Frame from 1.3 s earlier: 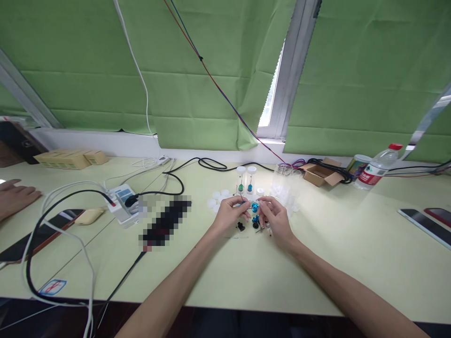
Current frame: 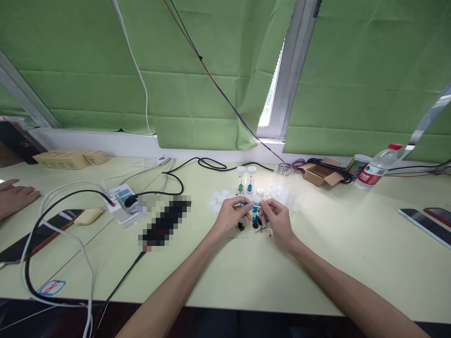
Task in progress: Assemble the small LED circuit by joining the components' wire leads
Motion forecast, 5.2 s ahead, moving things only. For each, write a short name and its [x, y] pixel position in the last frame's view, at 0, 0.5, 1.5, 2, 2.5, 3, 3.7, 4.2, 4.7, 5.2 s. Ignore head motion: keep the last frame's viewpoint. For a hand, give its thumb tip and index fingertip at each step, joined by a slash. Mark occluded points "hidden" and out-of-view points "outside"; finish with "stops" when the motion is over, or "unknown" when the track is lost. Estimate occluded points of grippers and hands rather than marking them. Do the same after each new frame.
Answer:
right hand: [262, 202]/[261, 209] [261, 203]/[260, 201] [261, 203]/[261, 206] [261, 203]/[261, 210] [261, 202]/[262, 210] [260, 203]/[262, 213] [260, 203]/[262, 214] [262, 203]/[256, 201] [261, 203]/[254, 200] [262, 202]/[258, 206]

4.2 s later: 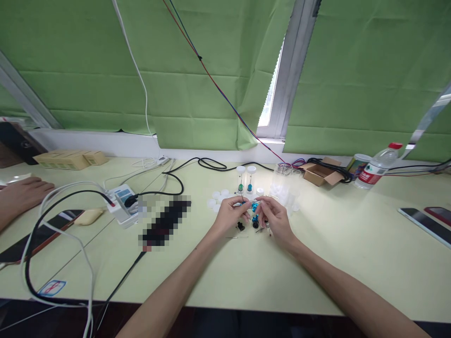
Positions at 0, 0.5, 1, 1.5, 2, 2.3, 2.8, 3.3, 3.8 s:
right hand: [262, 202]/[256, 201] [261, 203]/[254, 200] [262, 202]/[258, 206] [263, 200]/[260, 209] [263, 200]/[263, 212] [263, 200]/[262, 212] [261, 202]/[260, 200] [261, 202]/[262, 206] [260, 203]/[263, 212]

